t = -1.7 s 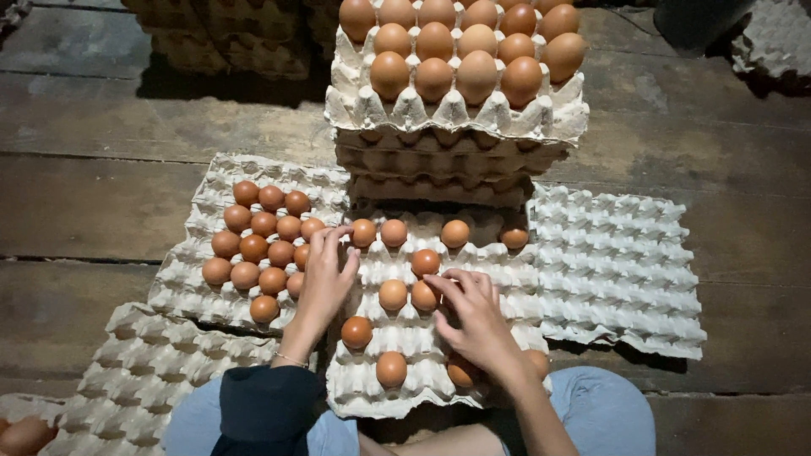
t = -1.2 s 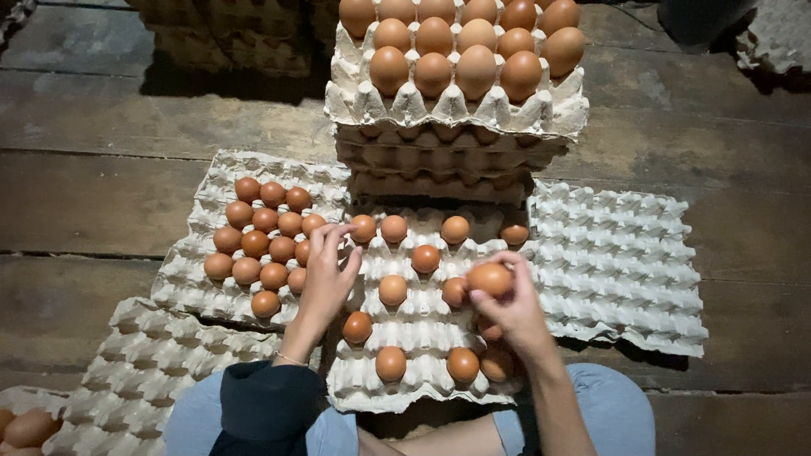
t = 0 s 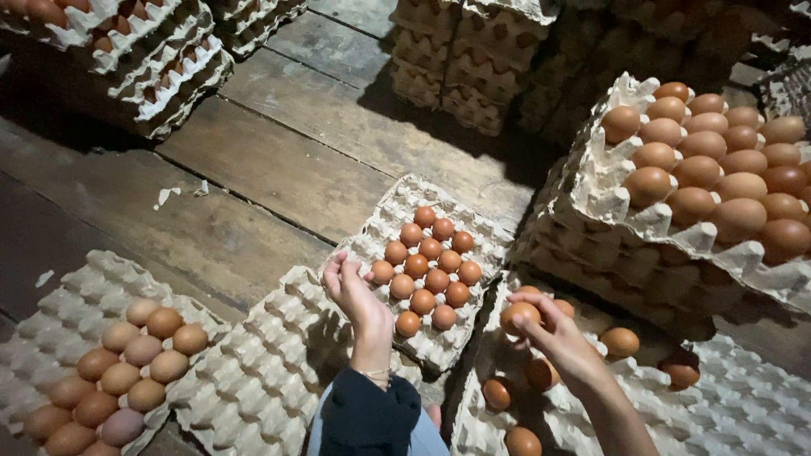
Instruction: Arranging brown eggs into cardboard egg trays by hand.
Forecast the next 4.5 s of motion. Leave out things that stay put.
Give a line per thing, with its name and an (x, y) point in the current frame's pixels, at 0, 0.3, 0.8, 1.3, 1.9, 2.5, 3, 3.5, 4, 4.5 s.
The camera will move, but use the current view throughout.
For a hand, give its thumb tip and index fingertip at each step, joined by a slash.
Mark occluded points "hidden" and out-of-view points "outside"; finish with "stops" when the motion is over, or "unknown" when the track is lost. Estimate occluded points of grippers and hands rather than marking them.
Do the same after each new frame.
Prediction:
brown egg: (520, 318) (479, 265) (406, 229) (379, 244) (389, 243) stops
brown egg: (580, 396) (580, 396) (580, 396) (580, 396) (580, 396) (580, 396) (580, 396) (606, 410) (653, 421) (634, 399)
light brown egg: (535, 372) (535, 372) (535, 372) (535, 372) (535, 372) (535, 372) (535, 372) (535, 372) (538, 370) (530, 322)
left hand: (350, 266)/(346, 253) (360, 267)/(347, 259) (350, 266)/(334, 262) (345, 268)/(327, 265) (405, 254)/(410, 246) (536, 305)/(542, 298) (606, 352)/(616, 352) (559, 321)/(572, 317) (540, 381)/(551, 348) (541, 347)/(534, 315)
right hand: (518, 318)/(510, 302) (470, 266)/(477, 248) (397, 240)/(408, 215) (384, 258)/(383, 232) (650, 385)/(639, 360) (692, 425)/(690, 400) outside/(680, 429) (633, 448)/(627, 395) (654, 441)/(661, 403) (639, 415)/(635, 374)

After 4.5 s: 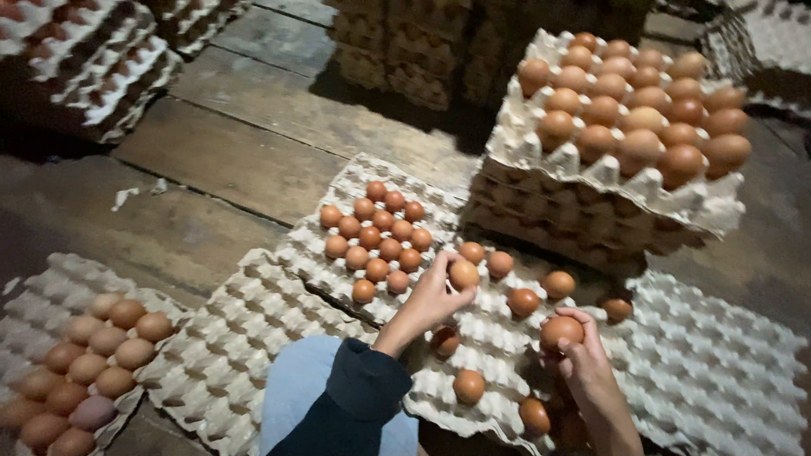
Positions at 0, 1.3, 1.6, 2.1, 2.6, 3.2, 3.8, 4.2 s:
brown egg: (561, 333) (349, 203) stops
light brown egg: (463, 274) (290, 257) (290, 251) (294, 253) (315, 236) stops
left hand: (469, 292)/(462, 265) (270, 243)/(285, 251) (271, 237)/(278, 244) (274, 242)/(292, 246) (297, 225)/(310, 227) (288, 255)/(297, 264) (292, 249)/(295, 256) (329, 232)/(333, 219)
right hand: (561, 345)/(560, 309) (357, 216)/(353, 194) (379, 200)/(366, 183) (356, 212)/(344, 198) (322, 223)/(300, 198) (323, 246)/(320, 229) (393, 211)/(380, 201) (551, 270)/(537, 260)

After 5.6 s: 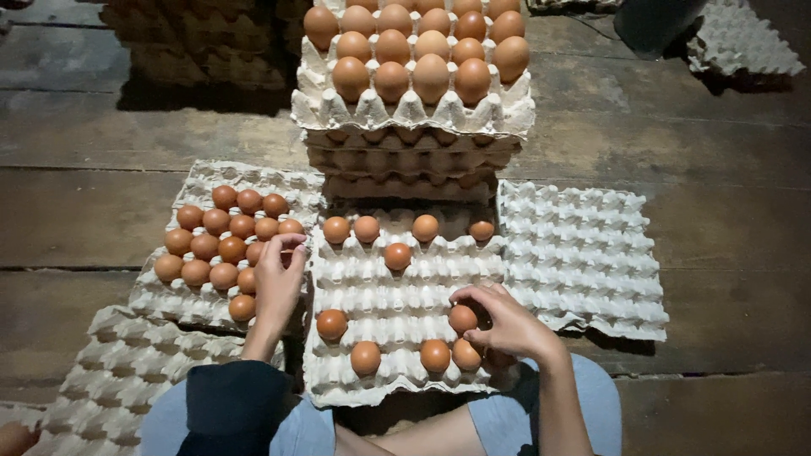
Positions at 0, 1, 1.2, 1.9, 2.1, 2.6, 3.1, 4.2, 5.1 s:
brown egg: (464, 318) (470, 303) (471, 301) hidden hidden hidden hidden hidden hidden
dark brown egg: (398, 256) (390, 253) (319, 233) (152, 282) (163, 279) (186, 269) (199, 268) (202, 201) (195, 196)
brown egg: (336, 229) (336, 229) (336, 229) (336, 229) (329, 231) (313, 218) (303, 212) hidden hidden
left hand: (304, 252)/(307, 240) (398, 267)/(382, 243) (313, 237)/(320, 218) (123, 263)/(145, 259) (130, 266)/(149, 262) (154, 261)/(173, 259) (168, 257)/(186, 259) (164, 255)/(178, 263) (162, 280)/(165, 276)
right hand: (472, 338)/(456, 302) (467, 280)/(465, 287) (473, 282)/(464, 274) (361, 267)/(353, 249) (335, 247)/(333, 221) (314, 238)/(318, 208) (302, 207)/(305, 200) (192, 221)/(199, 201) (223, 173)/(218, 183)

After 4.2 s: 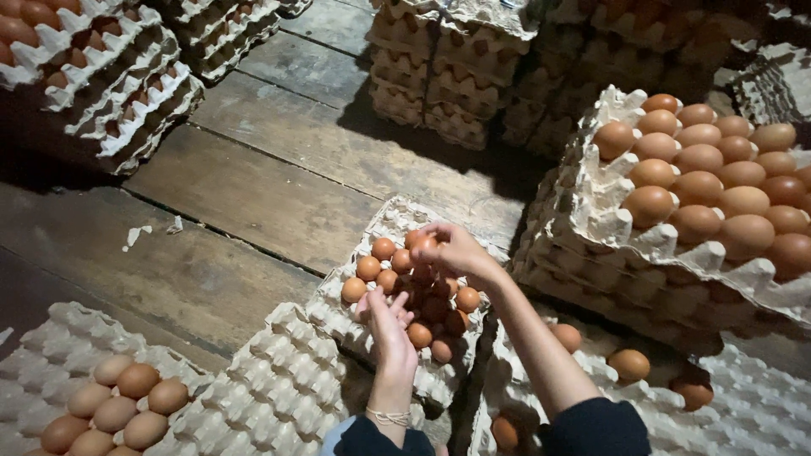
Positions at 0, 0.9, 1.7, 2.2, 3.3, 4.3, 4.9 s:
brown egg: hidden hidden (698, 411) outside (683, 407) hidden (425, 335)
dark brown egg: (424, 246) (399, 228) stops
dark brown egg: (508, 431) (508, 431) (508, 431) (511, 434) (439, 325) (330, 310) (356, 291)
brown egg: (629, 366) (629, 366) (629, 366) (629, 366) (656, 370) (388, 330) (384, 342)
left hand: (377, 284)/(371, 289) (359, 303)/(361, 300) (485, 329)/(482, 311) outside/(514, 420) (439, 304)/(440, 298) (308, 296)/(322, 299) (355, 278)/(339, 272)
right hand: (413, 262)/(417, 242) (440, 221)/(429, 227) (702, 387)/(675, 383) outside/(742, 450) (638, 388)/(651, 355) (386, 348)/(393, 322) (431, 317)/(423, 312)

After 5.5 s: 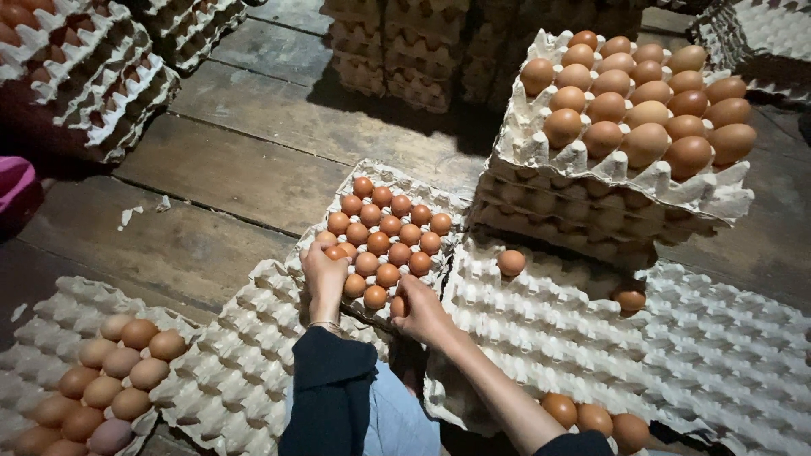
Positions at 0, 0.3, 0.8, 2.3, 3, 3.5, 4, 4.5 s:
dark brown egg: (335, 253) (348, 244) (327, 256) (340, 284) stops
brown egg: hidden hidden hidden (489, 396) (512, 363) (524, 375) hidden hidden
dark brown egg: (558, 409) (558, 409) (558, 409) (558, 409) (558, 409) (558, 409) (561, 428) (562, 386)
brown egg: (593, 419) (593, 419) (593, 419) (610, 434) (624, 425) (638, 408) (696, 407) (666, 391)
brown egg: (630, 431) (630, 431) (630, 431) hidden (640, 445) (647, 438) outside outside
left hand: (351, 259)/(333, 248) (347, 237)/(338, 239) (344, 249)/(321, 247) (472, 421)/(490, 378) (510, 376)/(522, 367) (539, 348)/(547, 375) (564, 449)/(589, 419) (568, 392)/(574, 376)
right hand: (393, 323)/(399, 296) (400, 323)/(397, 301) (392, 315)/(391, 297) outside/(600, 411) (608, 448)/(610, 402) (616, 425)/(642, 391) (688, 426)/(686, 381) (688, 402)/(646, 377)

